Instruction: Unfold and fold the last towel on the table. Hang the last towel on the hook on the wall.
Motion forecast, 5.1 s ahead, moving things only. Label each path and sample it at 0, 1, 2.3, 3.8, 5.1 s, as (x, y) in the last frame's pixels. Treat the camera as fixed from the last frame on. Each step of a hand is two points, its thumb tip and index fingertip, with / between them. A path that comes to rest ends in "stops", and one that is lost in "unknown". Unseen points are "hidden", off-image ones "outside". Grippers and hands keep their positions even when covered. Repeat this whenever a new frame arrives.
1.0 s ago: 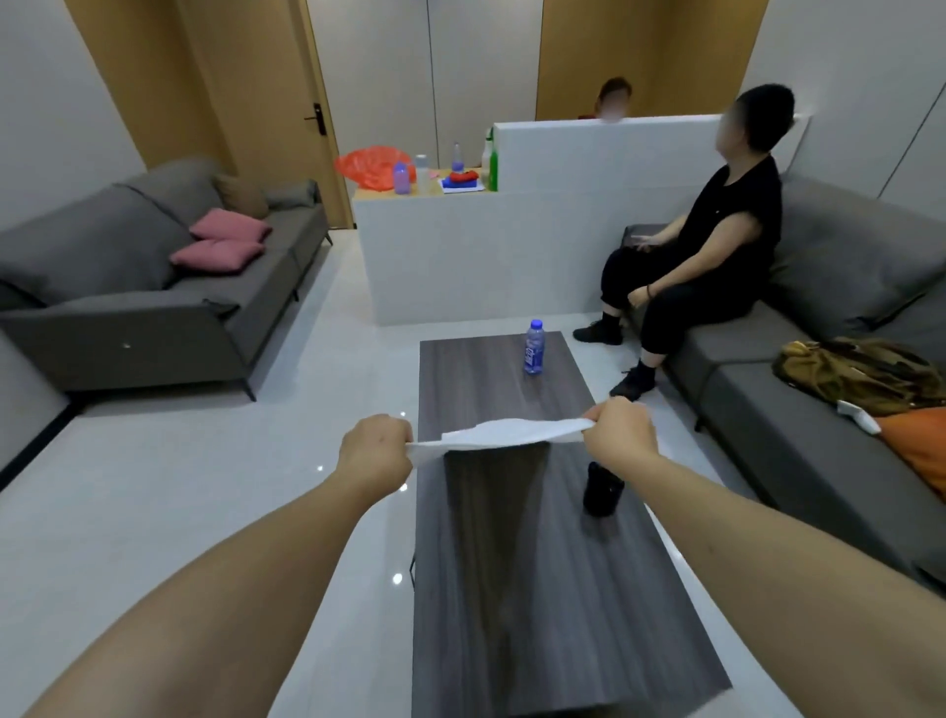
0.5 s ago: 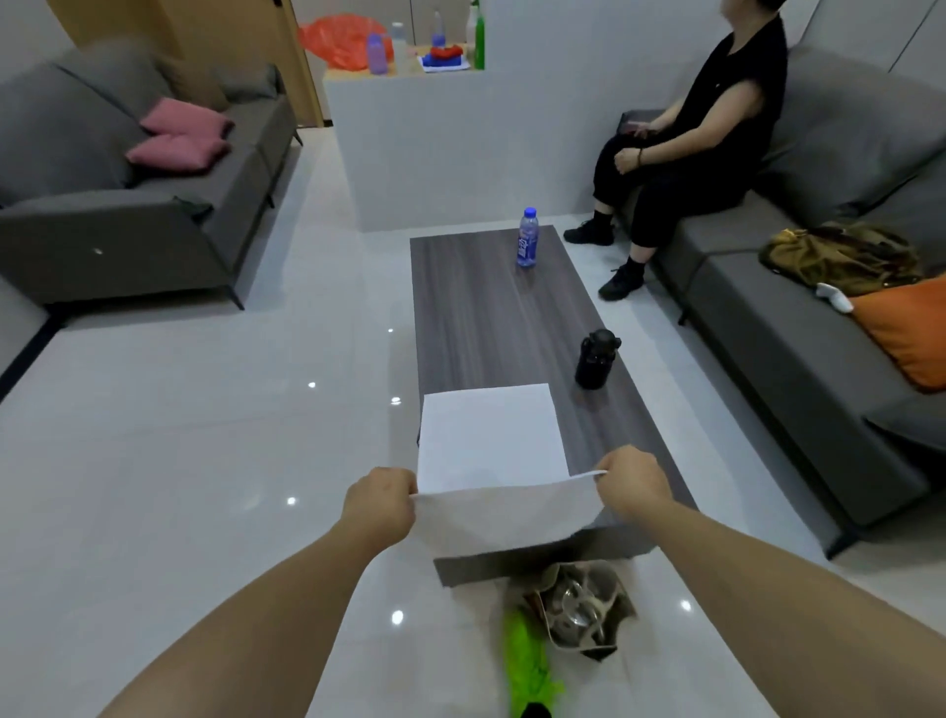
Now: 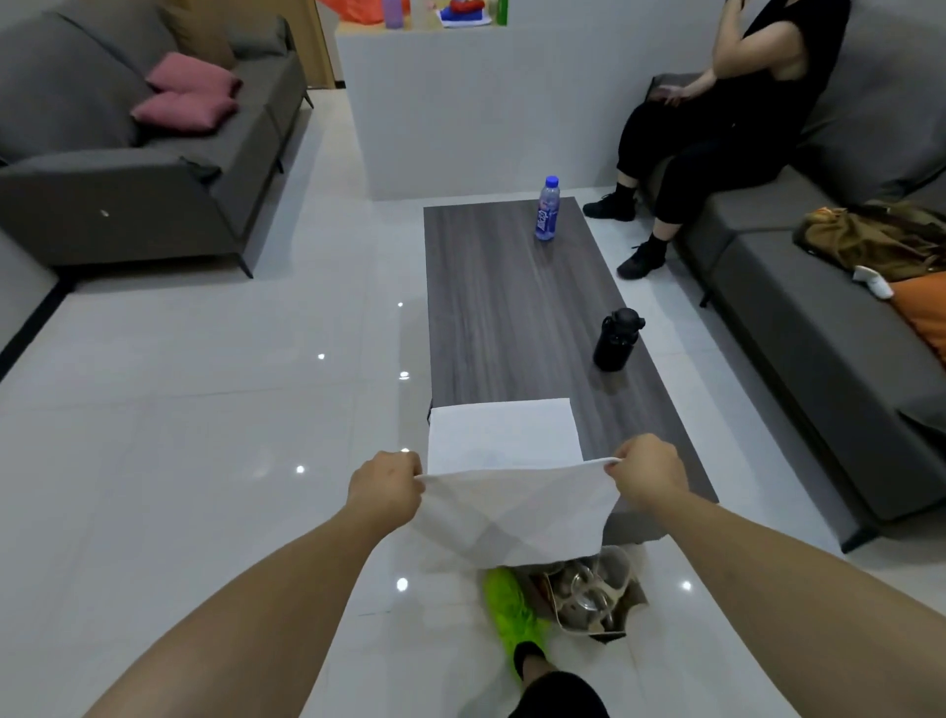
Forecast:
white towel: (513, 486) (508, 449) (512, 444) (526, 454) hidden
left hand: (415, 474)/(413, 478) (450, 397)/(447, 403) (475, 439)/(473, 435) (479, 499)/(487, 490) unknown
right hand: (614, 465)/(619, 479) (571, 397)/(572, 409) (550, 434)/(551, 432) (529, 492)/(530, 488) unknown

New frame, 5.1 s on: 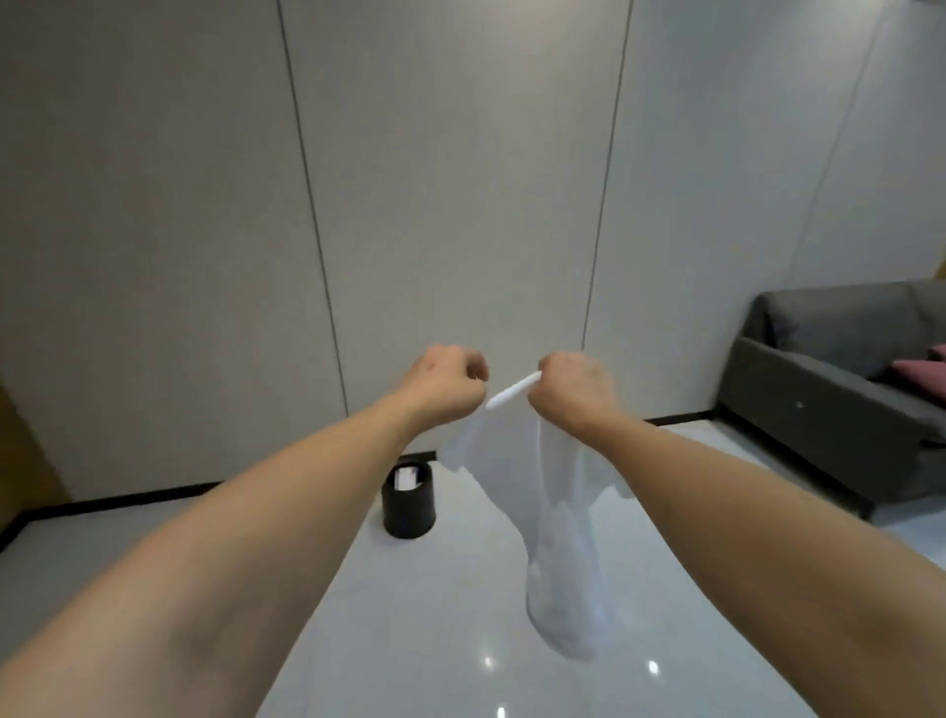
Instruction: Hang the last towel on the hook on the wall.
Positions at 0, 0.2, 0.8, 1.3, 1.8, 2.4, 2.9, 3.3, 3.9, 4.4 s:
white towel: (550, 503) (395, 470) (78, 383) outside outside outside outside outside outside outside
left hand: (469, 384)/(488, 378) (302, 380)/(322, 375) outside outside outside outside outside outside outside outside
right hand: (552, 386)/(543, 384) (386, 372)/(380, 377) (41, 301)/(37, 308) outside outside outside outside outside outside outside

